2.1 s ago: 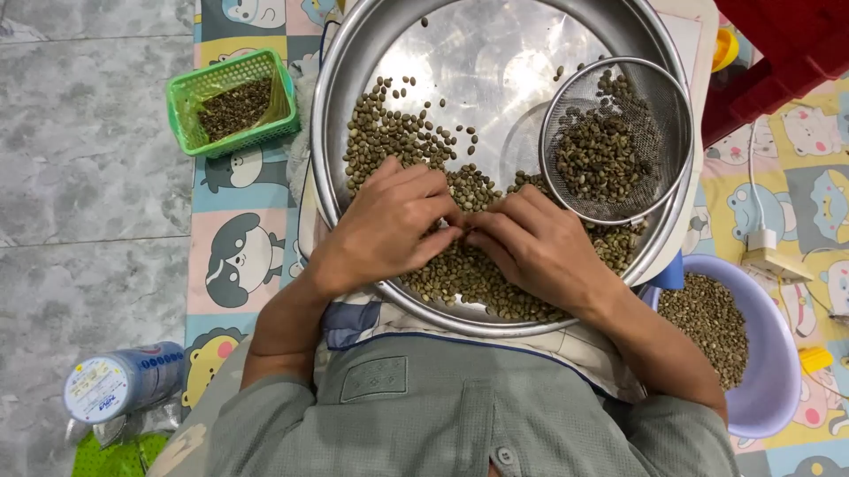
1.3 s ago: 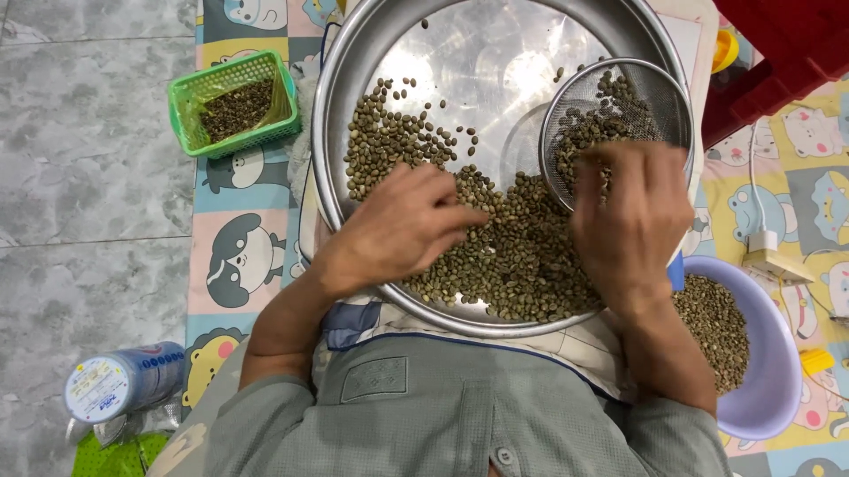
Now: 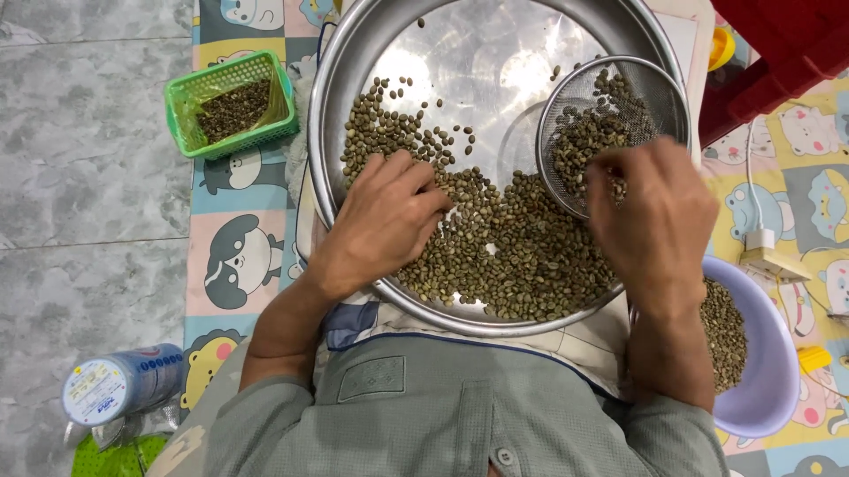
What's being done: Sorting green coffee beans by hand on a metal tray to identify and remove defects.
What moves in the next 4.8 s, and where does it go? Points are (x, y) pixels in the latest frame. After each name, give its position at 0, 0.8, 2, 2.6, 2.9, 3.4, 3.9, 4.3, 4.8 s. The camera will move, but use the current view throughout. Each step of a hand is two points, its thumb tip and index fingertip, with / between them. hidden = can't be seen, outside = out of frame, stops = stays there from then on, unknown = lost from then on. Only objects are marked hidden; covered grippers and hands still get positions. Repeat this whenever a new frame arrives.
pile of green coffee beans: (488, 246) (469, 259) (466, 277) (487, 246) (454, 272) (453, 272) (486, 247) (469, 256) (471, 258)
left hand: (436, 206)/(442, 202) (428, 206)/(435, 203) (425, 208)/(429, 202) (432, 203)/(437, 203) (425, 205)/(428, 208) (426, 205)/(429, 203) (428, 205)/(430, 205) (442, 234)/(445, 235) (443, 225)/(442, 225)
right hand: (600, 160)/(607, 164) (471, 217)/(469, 220) (450, 229)/(445, 218) (597, 146)/(600, 112) (447, 241)/(454, 236) (444, 232)/(450, 237) (590, 154)/(581, 152) (483, 229)/(482, 229) (487, 234)/(483, 229)

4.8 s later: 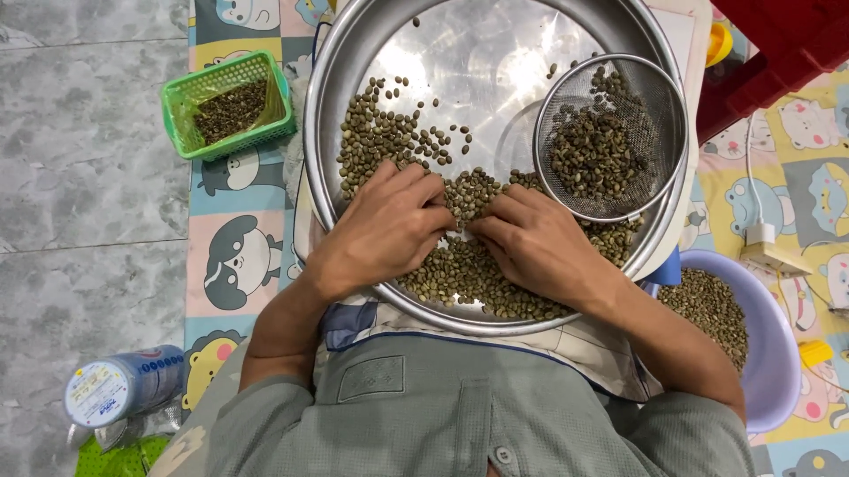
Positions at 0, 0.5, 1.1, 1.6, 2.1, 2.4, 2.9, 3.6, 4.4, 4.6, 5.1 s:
pile of green coffee beans: (470, 258) (471, 252) (467, 252) (473, 251) (466, 277) (462, 274) (497, 251) (475, 249) (459, 242) (460, 242) (467, 248)
left hand: (442, 225)/(440, 225) (439, 222)/(440, 220) (440, 229)/(441, 224) (442, 234)/(445, 224) (452, 214)/(450, 213) (449, 224)/(451, 227) (462, 284)/(471, 265) (434, 208)/(438, 212) (417, 207)/(432, 206) (426, 207)/(435, 206) (425, 254)/(432, 210)
right hand: (486, 234)/(482, 229) (499, 234)/(489, 230) (484, 235)/(493, 229) (490, 221)/(499, 219) (470, 236)/(461, 226) (458, 239)/(450, 232) (576, 152)/(565, 160) (498, 246)/(503, 271) (466, 258)/(469, 257) (468, 258)/(470, 258) (484, 236)/(485, 227)

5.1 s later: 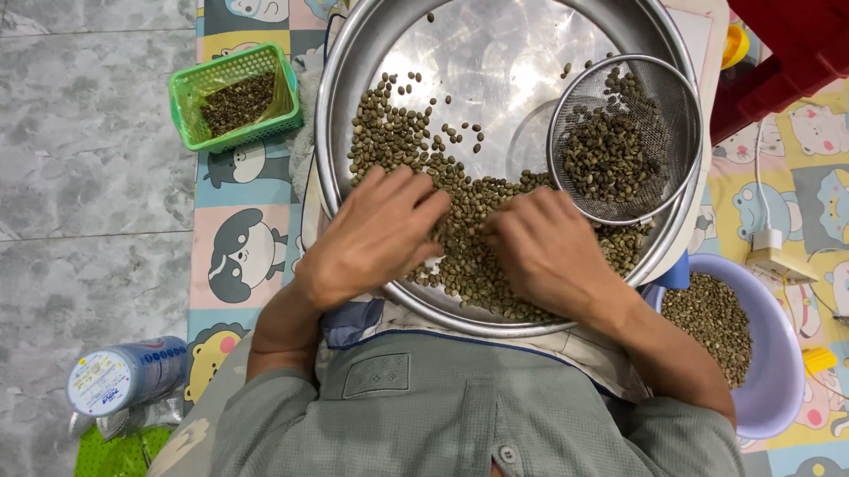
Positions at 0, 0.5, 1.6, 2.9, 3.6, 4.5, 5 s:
pile of green coffee beans: (474, 245) (497, 245) (479, 264) (482, 252) (476, 249) (478, 246) (497, 242)
left hand: (431, 250)/(440, 207) (418, 193)/(441, 187) (450, 242)/(460, 243) (436, 215)/(467, 217) (433, 213)/(460, 212) (431, 207)/(446, 213) (431, 207)/(446, 211)
right hand: (491, 233)/(492, 224) (630, 149)/(620, 137) (504, 249)/(489, 245) (497, 231)/(487, 222) (490, 225)/(490, 218) (492, 218)/(494, 215) (601, 151)/(592, 143)

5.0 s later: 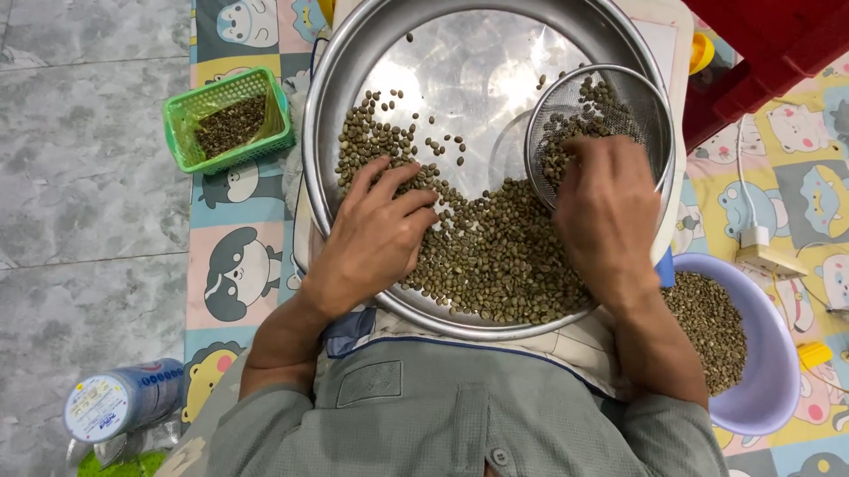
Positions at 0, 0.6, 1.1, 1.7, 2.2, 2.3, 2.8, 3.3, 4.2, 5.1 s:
pile of green coffee beans: (483, 249) (448, 262) (444, 260) (440, 273) (479, 250) (458, 260) (448, 262) (464, 255) (461, 247) (450, 245)
left hand: (416, 218)/(431, 220) (414, 212)/(425, 220) (417, 209)/(429, 217) (411, 204)/(426, 211) (431, 228)/(434, 224) (432, 236)/(429, 229) (429, 218)/(424, 216) (435, 233)/(431, 227) (444, 281)/(441, 264) (430, 240)/(432, 237)
right hand: (578, 156)/(569, 149) (459, 246)/(462, 240) (453, 237)/(461, 233) (439, 237)/(447, 236) (544, 162)/(538, 164) (469, 229)/(469, 232) (454, 241)/(465, 244) (473, 219)/(482, 212) (480, 274)/(481, 268) (465, 258)/(467, 264)

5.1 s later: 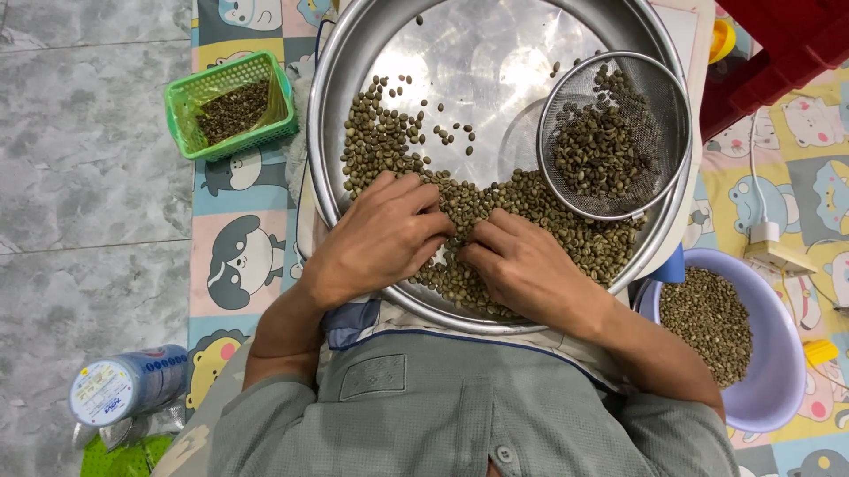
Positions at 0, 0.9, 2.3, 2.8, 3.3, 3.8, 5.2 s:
pile of green coffee beans: (459, 238) (459, 239) (467, 229) (475, 247) (494, 245) (471, 238) (487, 223)
left hand: (440, 232)/(442, 229) (441, 233)/(445, 232) (446, 259)/(448, 251) (429, 209)/(435, 204) (451, 287)/(450, 268) (425, 209)/(429, 205) (435, 232)/(432, 212)
right hand: (474, 252)/(475, 258) (473, 254)/(476, 255) (474, 263)/(480, 260) (507, 225)/(511, 233) (555, 207)/(560, 189) (481, 291)/(468, 272) (438, 285)/(442, 273)

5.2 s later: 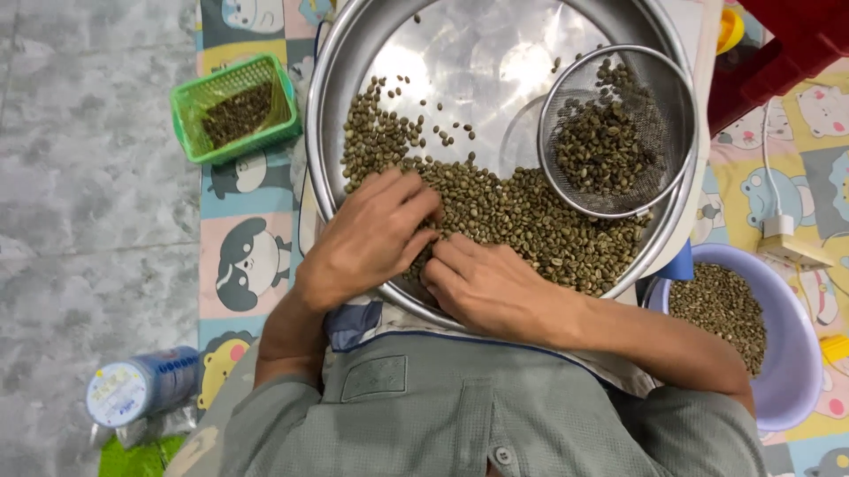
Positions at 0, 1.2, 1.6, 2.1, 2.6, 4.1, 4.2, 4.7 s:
pile of green coffee beans: (484, 223) (454, 232) (470, 243) (465, 255) (459, 249) (483, 243) (486, 243) (468, 246)
left hand: (432, 233)/(430, 213) (408, 208)/(428, 206) (405, 202)/(438, 196) (413, 197)/(429, 203) (413, 195)/(425, 196) (427, 219)/(455, 204) (432, 220)/(450, 207) (434, 221)/(441, 212)
right hand: (436, 285)/(440, 274) (472, 275)/(464, 263) (498, 260)/(490, 239) (467, 214)/(452, 210) (469, 212)/(462, 208) (600, 123)/(601, 129) (594, 125)/(602, 109) (468, 281)/(474, 217)

